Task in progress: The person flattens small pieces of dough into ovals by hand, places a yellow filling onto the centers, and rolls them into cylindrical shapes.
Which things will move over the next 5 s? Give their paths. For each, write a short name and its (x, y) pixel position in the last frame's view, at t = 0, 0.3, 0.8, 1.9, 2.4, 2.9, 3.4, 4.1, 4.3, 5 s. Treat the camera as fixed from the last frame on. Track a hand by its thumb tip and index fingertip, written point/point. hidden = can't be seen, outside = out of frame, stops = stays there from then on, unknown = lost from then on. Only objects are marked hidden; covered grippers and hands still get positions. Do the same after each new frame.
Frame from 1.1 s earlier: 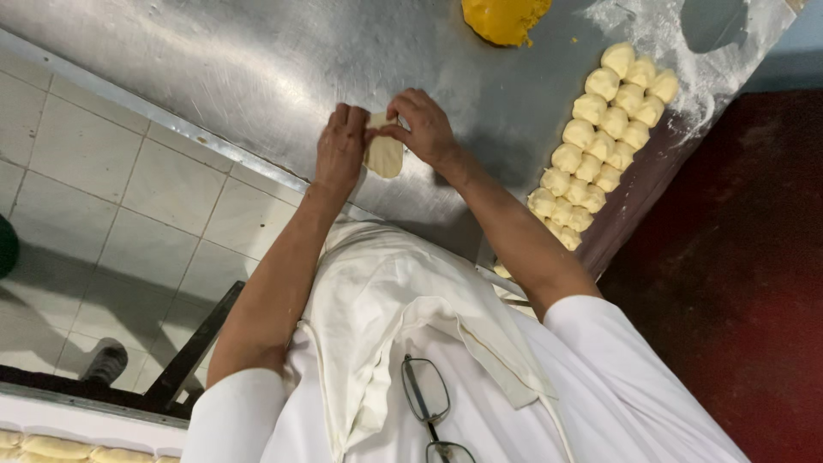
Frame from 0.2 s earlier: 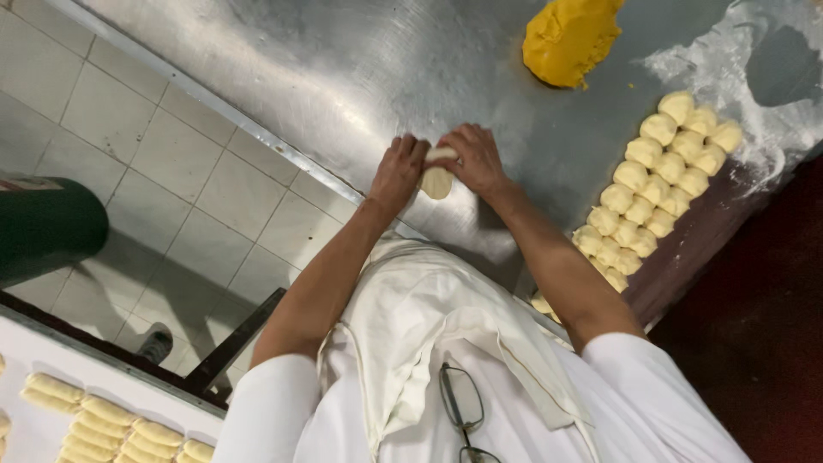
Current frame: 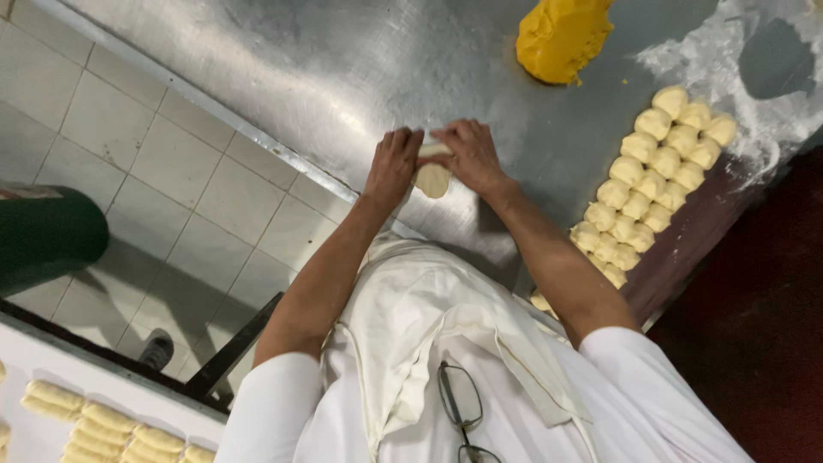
flattened dough piece rolled into a cylinder: (433, 168) (435, 163) (444, 166) (459, 161) (462, 118) (466, 179) (367, 151) (202, 104) (31, 37) hidden
small pale dough ball: hidden hidden hidden (566, 247) hidden hidden hidden hidden hidden (523, 276)
left hand: (422, 163)/(423, 140) (428, 165)/(425, 139) (434, 169)/(438, 149) (445, 174)/(450, 156) (358, 250)/(351, 233) (399, 248)/(396, 227) (353, 288)/(354, 276) (152, 113)/(190, 100) outside/(4, 31) (253, 138)/(265, 140)
right hand: (435, 167)/(435, 144) (434, 162)/(438, 137) (436, 174)/(443, 154) (471, 176)/(474, 161) (464, 87)/(486, 48) (467, 163)/(479, 155) (396, 225)/(408, 217) (336, 191)/(340, 165) (371, 219)/(380, 201) (491, 263)/(535, 266)

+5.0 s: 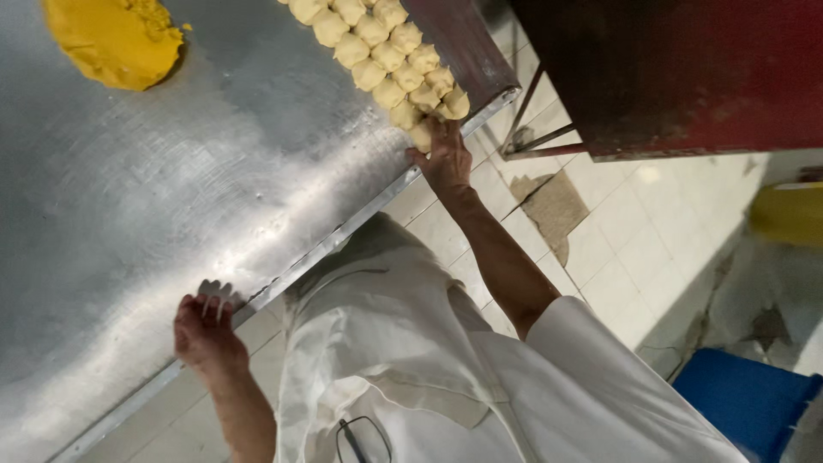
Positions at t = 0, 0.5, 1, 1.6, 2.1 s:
small pale dough ball: (424, 136) (388, 179) (269, 143) (272, 130) (275, 119)
left hand: (181, 311)/(189, 301) (198, 288)/(207, 279) (219, 294)/(225, 284) (277, 338)/(281, 329) (247, 255)/(242, 243)
right hand: (408, 155)/(430, 115) (384, 199)/(383, 175) (293, 144)/(271, 124) (231, 118)/(193, 64) (210, 130)/(168, 72)

